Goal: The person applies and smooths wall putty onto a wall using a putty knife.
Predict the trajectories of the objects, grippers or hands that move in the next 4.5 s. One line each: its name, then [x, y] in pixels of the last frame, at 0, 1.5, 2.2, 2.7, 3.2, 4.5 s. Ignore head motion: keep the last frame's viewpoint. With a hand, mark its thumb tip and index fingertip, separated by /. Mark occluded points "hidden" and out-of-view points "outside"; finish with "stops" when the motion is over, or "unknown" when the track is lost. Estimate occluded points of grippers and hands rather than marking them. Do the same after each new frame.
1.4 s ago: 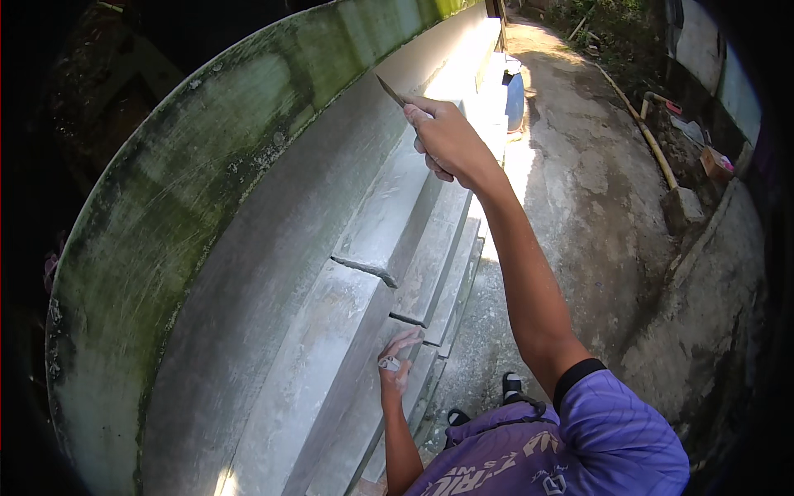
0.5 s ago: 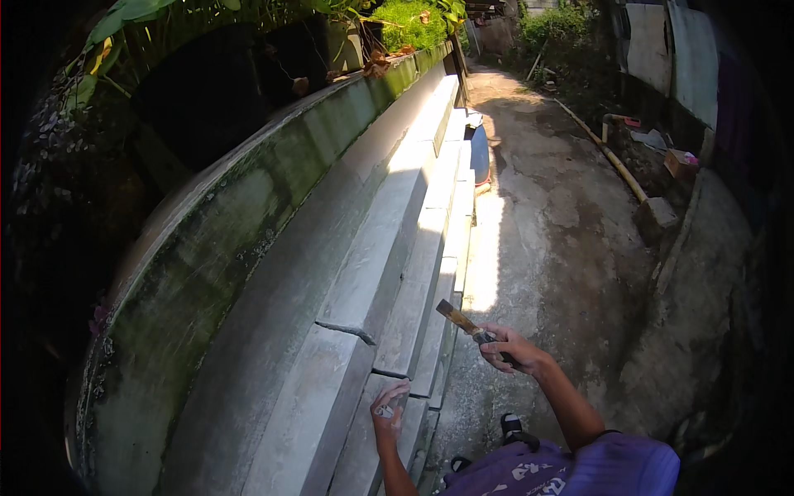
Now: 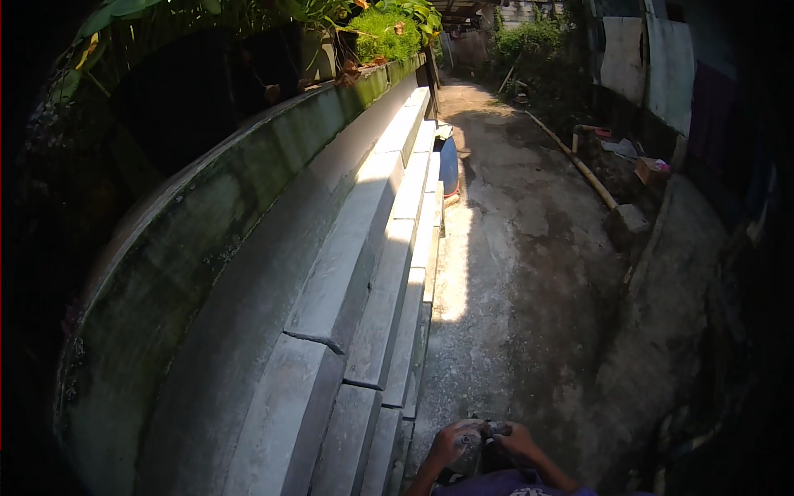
putty knife with black and yellow handle: [491, 429] [535, 394] [463, 413] [374, 218] [372, 133] [346, 170]
small whitish folded sandpaper: [463, 440] [491, 490] outside [406, 481] outside hidden
left hand: [466, 440]/[477, 434] [497, 478]/[502, 483] [435, 488]/[429, 487] [402, 470]/[400, 473] [407, 468]/[400, 472] unknown
right hand: [495, 437]/[499, 436] [552, 389]/[545, 400] [470, 427]/[465, 416] [387, 240]/[386, 218] [384, 144]/[389, 129] [354, 186]/[346, 164]

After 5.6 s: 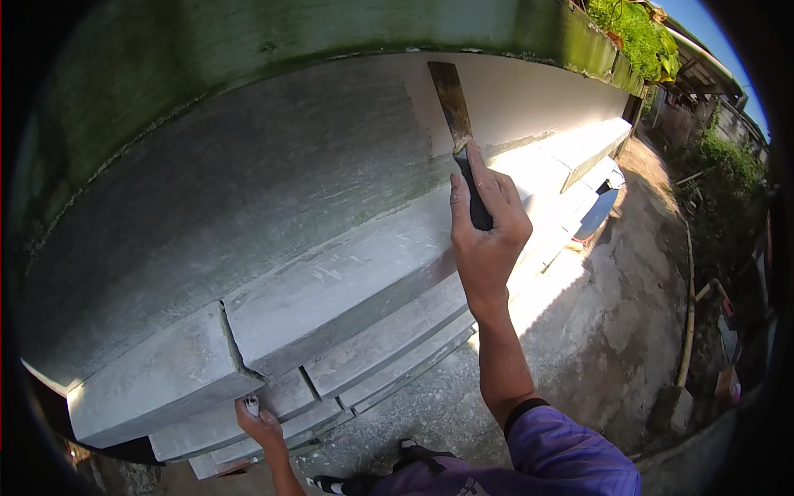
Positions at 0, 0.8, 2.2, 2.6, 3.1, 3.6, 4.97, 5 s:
putty knife with black and yellow handle: [464, 149] [444, 146] [440, 144] [440, 178] [442, 179] [436, 179] [405, 212] [403, 206]
small whitish folded sandpaper: [252, 405] [257, 405] [259, 404] [260, 405] [260, 405] [258, 403] [274, 394] [275, 394]
left hand: [258, 411]/[252, 396] [258, 413]/[252, 398] [260, 412]/[254, 399] [260, 411]/[255, 398] [261, 413]/[253, 397] [259, 411]/[253, 398] [268, 402]/[262, 384] [270, 403]/[264, 385]
right hand: [458, 180]/[471, 142] [438, 195]/[451, 151] [434, 187]/[446, 145] [438, 209]/[447, 167] [439, 209]/[450, 171] [431, 207]/[444, 167] [388, 260]/[406, 199] [388, 250]/[407, 189]

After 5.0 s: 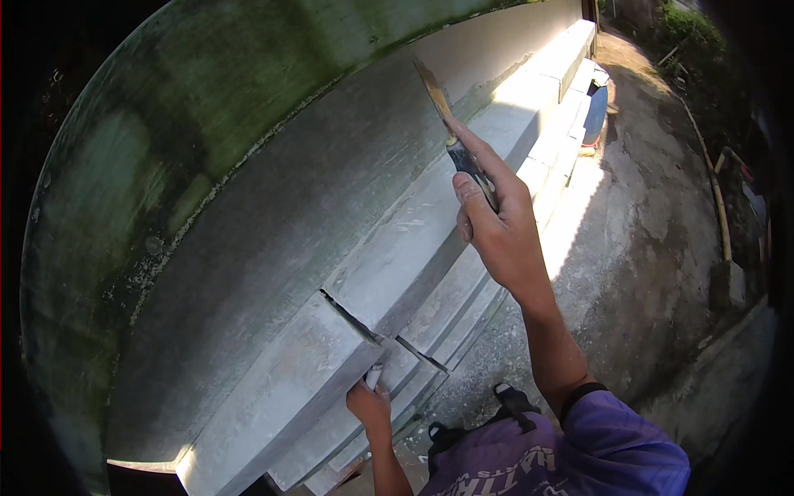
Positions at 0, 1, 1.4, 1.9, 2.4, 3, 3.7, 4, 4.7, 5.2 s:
putty knife with black and yellow handle: [455, 146] [430, 131] [434, 120] [441, 122] [422, 122] [414, 105] [536, 366] [513, 405] [520, 392] [533, 447]
small whitish folded sandpaper: [373, 376] [386, 372] [390, 374] [390, 370] [390, 370] [384, 372] [383, 404] [433, 433] [474, 449] outside
left hand: [371, 387]/[361, 372] [385, 378]/[380, 366] [388, 378]/[382, 366] [392, 377]/[383, 361] [390, 377]/[382, 364] [386, 378]/[379, 365] [392, 401]/[390, 392] [445, 428]/[437, 420] [475, 452]/[465, 449] outside
right hand: [457, 185]/[452, 133] [410, 90]/[411, 100] [409, 98]/[412, 106] [409, 99]/[415, 96] [395, 94]/[401, 96] [382, 90]/[392, 100] [521, 379]/[539, 345] [511, 411]/[519, 402] [523, 395]/[527, 391] [536, 446]/[543, 437]

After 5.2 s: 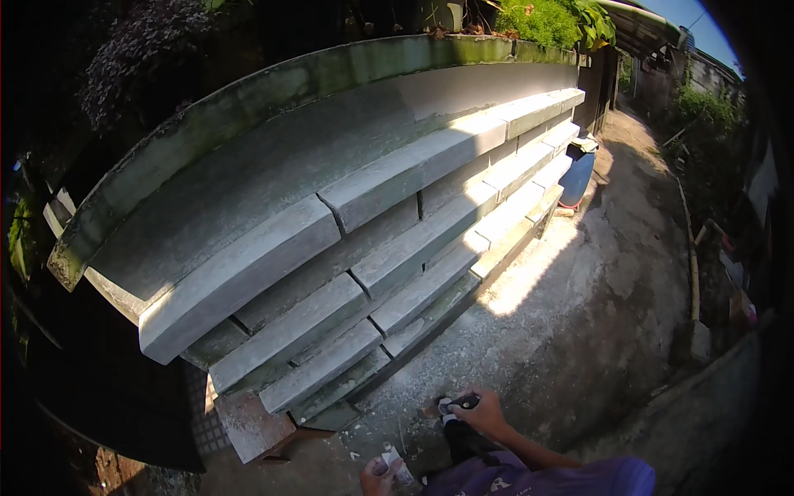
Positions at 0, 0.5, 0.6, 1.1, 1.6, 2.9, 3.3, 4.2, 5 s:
putty knife with black and yellow handle: [452, 404] [459, 382] [453, 380] [473, 307] [386, 114] [449, 359] [471, 399] [472, 292] [438, 119]
small whitish folded sandpaper: [396, 465] [374, 471] [370, 467] [377, 395] [365, 365] [358, 349] [360, 325] [341, 306] [328, 311]
left hand: [392, 463]/[388, 458] [373, 469]/[368, 463] [367, 464]/[363, 459] [370, 388]/[375, 390] [357, 356]/[360, 358] [362, 353]/[360, 341] [364, 328]/[359, 321] [344, 302]/[339, 290] [333, 303]/[327, 295]
right hand: [454, 404]/[462, 398] [446, 383]/[452, 384] [442, 382]/[448, 380] [454, 320]/[465, 313] [363, 147]/[379, 135] [453, 352]/[454, 361] [468, 413]/[470, 415] [461, 312]/[477, 299] [441, 131]/[446, 118]

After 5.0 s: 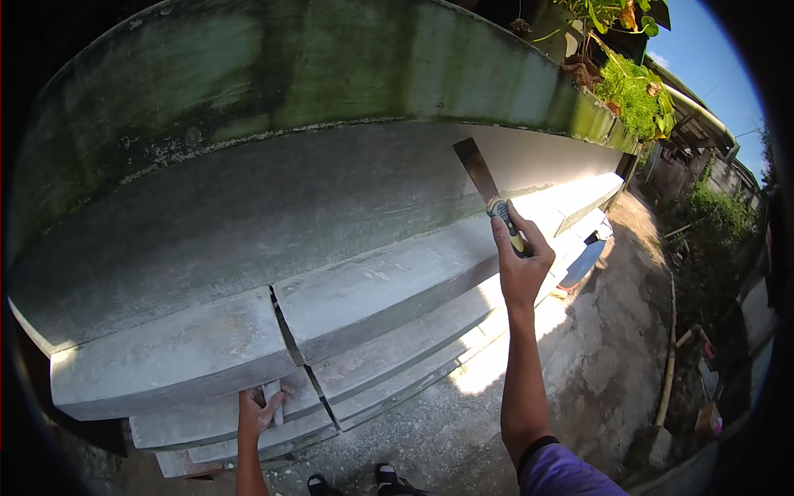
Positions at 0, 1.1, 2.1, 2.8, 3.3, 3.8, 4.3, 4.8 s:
putty knife with black and yellow handle: [496, 206] [497, 187] [495, 197] [497, 208] [502, 234] [402, 436] [416, 450] [403, 446]
small whitish folded sandpaper: [273, 401] [271, 406] [273, 405] [274, 408] [274, 408] [277, 407] [301, 473] [277, 451]
left hand: [281, 393]/[276, 380] [277, 395]/[264, 379] [274, 394]/[264, 379] [275, 395]/[264, 381] [276, 394]/[265, 381] [283, 404]/[273, 390] [302, 476]/[302, 457] [283, 459]/[282, 443]
right hand: [496, 227]/[509, 208] [494, 208]/[510, 194] [488, 210]/[507, 197] [490, 220]/[508, 209] [493, 249]/[503, 242] [396, 449]/[405, 440] [405, 462]/[418, 455] [394, 457]/[405, 454]

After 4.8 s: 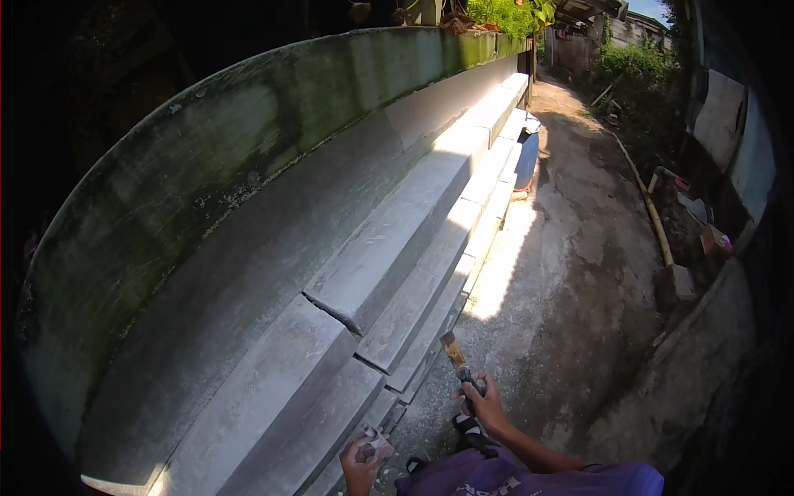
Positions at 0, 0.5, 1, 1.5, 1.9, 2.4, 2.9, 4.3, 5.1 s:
putty knife with black and yellow handle: [464, 374] [474, 287] [444, 205] [383, 207] [386, 166] [393, 139] [463, 332] [418, 141] [471, 465]
small whitish folded sandpaper: [371, 446] [377, 445] [402, 451] [411, 451] [399, 455] [381, 458] [375, 454] [443, 471] outside
left hand: [380, 449]/[370, 436] [381, 449]/[370, 440] [413, 452]/[401, 441] [422, 449]/[407, 438] [410, 459]/[398, 451] [393, 460]/[378, 453] [386, 449]/[375, 442] [452, 461]/[445, 464] outside
right hand: [463, 388]/[470, 380] [479, 313]/[498, 300] [439, 222]/[438, 223] [371, 275]/[382, 234] [377, 250]/[382, 218] [368, 200]/[381, 175] [464, 353]/[472, 349] [423, 148]/[421, 153] [473, 475]/[481, 466]

